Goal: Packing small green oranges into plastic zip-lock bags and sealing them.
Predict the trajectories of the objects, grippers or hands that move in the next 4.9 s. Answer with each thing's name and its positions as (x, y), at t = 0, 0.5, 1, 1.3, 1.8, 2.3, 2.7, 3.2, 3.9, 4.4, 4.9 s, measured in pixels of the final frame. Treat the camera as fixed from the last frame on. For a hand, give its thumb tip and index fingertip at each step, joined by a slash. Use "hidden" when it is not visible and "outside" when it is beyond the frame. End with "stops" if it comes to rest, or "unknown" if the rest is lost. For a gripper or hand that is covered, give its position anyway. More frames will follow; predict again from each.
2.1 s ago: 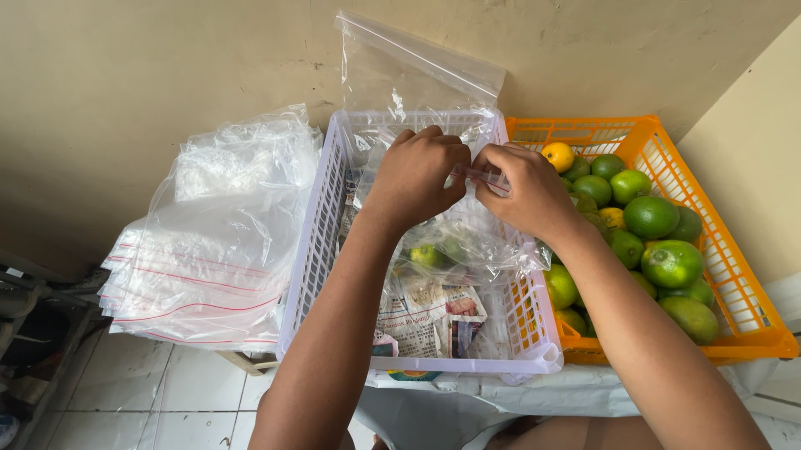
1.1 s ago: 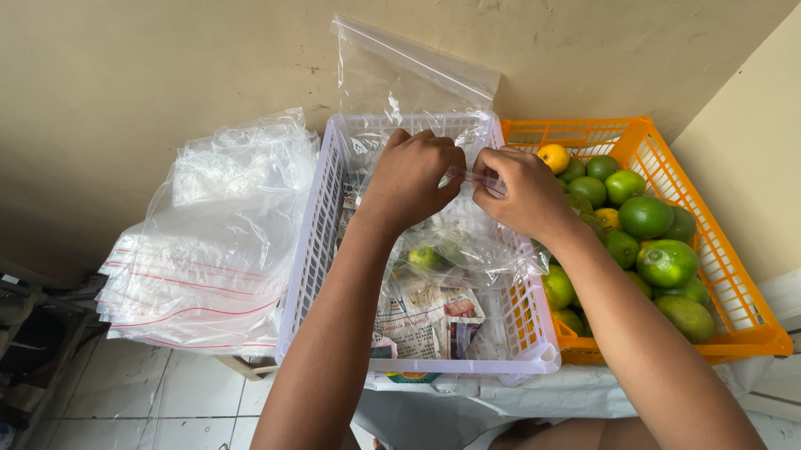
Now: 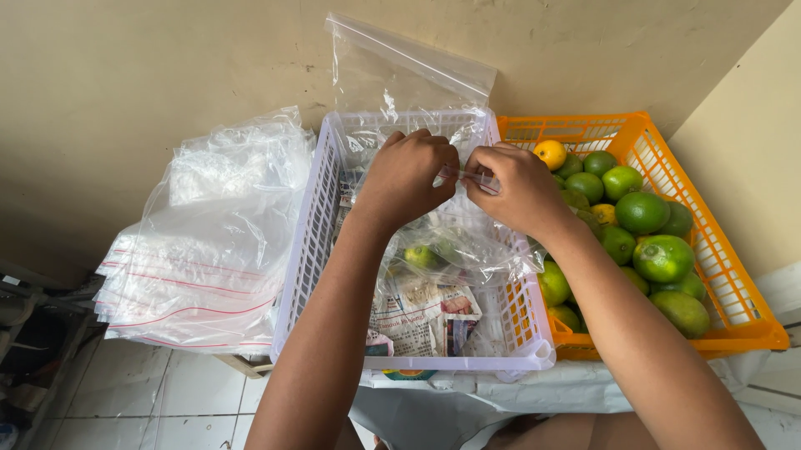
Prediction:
left hand: (453, 178)/(448, 179) (455, 176)/(451, 177) (450, 171)/(445, 172) (448, 170)/(447, 174) (449, 170)/(448, 175) (447, 165)/(444, 166) (449, 165)/(446, 170) (445, 167)/(449, 161) (446, 168)/(448, 164) (453, 175)/(454, 170) (445, 165)/(451, 161)

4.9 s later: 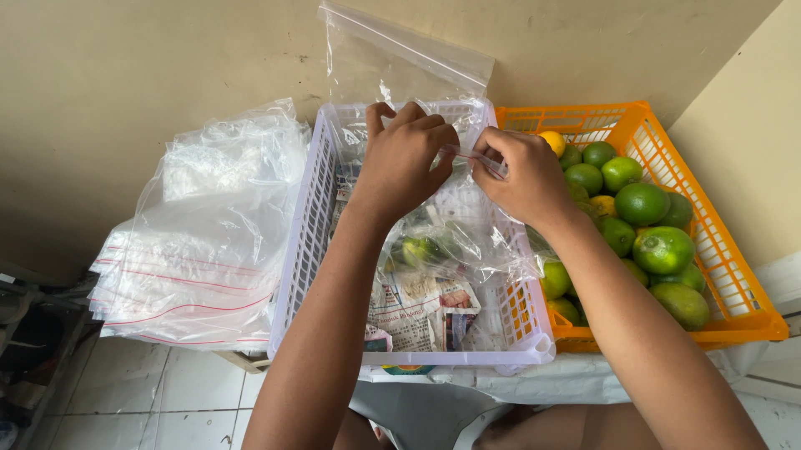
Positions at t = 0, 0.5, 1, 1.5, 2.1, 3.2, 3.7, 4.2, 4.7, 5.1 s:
left hand: (443, 156)/(449, 152) (449, 159)/(456, 156) (445, 152)/(450, 141) (446, 153)/(454, 141) (455, 163)/(462, 157) stops

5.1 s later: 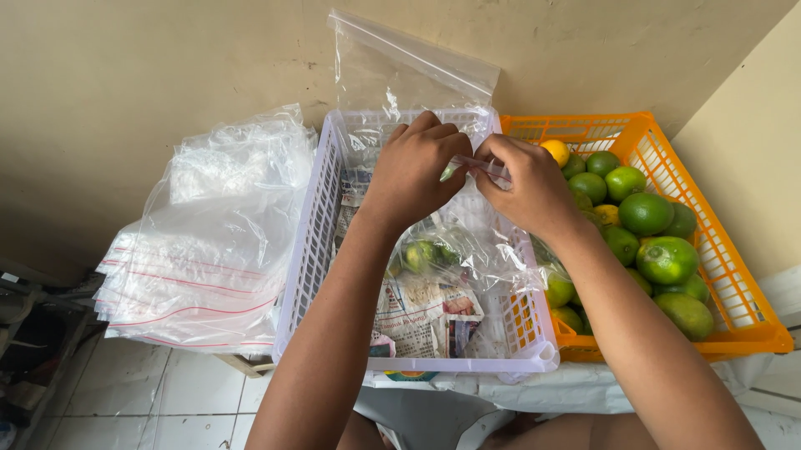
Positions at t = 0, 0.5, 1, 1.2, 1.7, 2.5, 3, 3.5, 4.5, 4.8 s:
left hand: (461, 169)/(466, 159) (462, 170)/(465, 161) (459, 161)/(462, 150) (456, 158)/(461, 151) (456, 158)/(461, 155) (456, 153)/(460, 145) (456, 153)/(460, 148) (464, 158)/(466, 148) (459, 155)/(462, 147) (459, 152)/(462, 149)

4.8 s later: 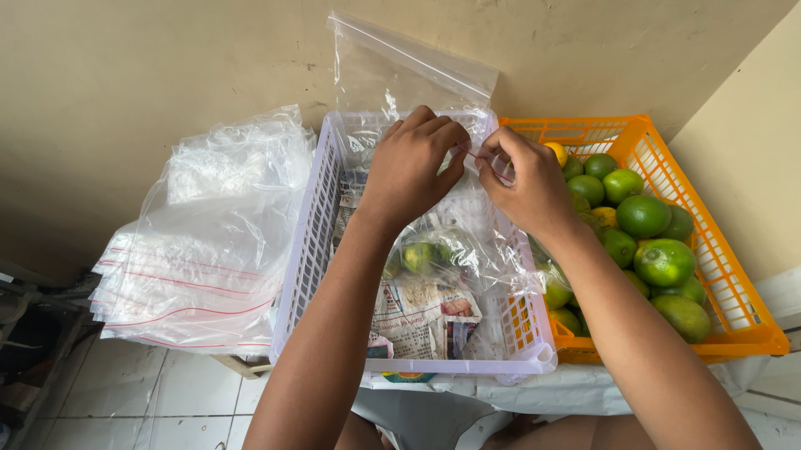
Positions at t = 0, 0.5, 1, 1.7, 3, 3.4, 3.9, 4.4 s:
left hand: (458, 153)/(461, 150) (459, 150)/(460, 152) (465, 158)/(464, 158) (461, 156)/(464, 150) (464, 158)/(465, 157) (463, 155)/(464, 155) (465, 157)/(466, 161) (448, 136)/(447, 136)

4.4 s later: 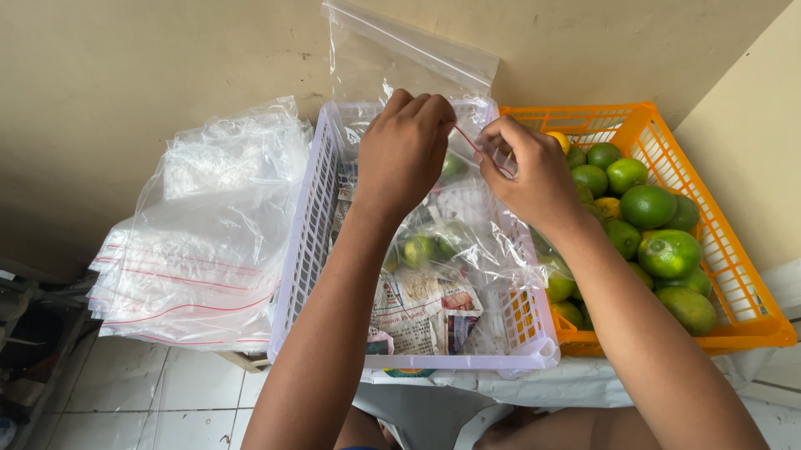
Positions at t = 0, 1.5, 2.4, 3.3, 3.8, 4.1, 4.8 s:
clear zip-lock bag containing green oranges: (451, 214) (420, 204) (414, 217) (415, 220) (419, 214) stops
left hand: (447, 127)/(446, 127) (447, 118)/(413, 124) (451, 152)/(454, 147) (460, 157)/(458, 148) (459, 151)/(455, 145) (451, 151)/(445, 148) (452, 159)/(451, 153)
right hand: (480, 153)/(480, 146) (485, 142)/(493, 147) (487, 150)/(486, 147) (481, 152)/(481, 153) (504, 137)/(507, 138) (510, 135)/(510, 131) (475, 156)/(476, 153)

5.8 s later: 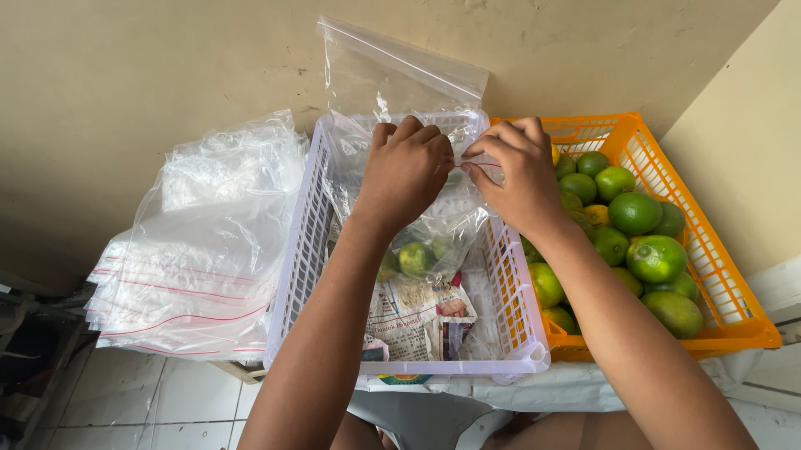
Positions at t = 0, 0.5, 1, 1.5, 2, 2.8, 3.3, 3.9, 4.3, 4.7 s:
clear zip-lock bag containing green oranges: (421, 220) (423, 220) (429, 225) (430, 225) (433, 225) (438, 223) (439, 226) stops

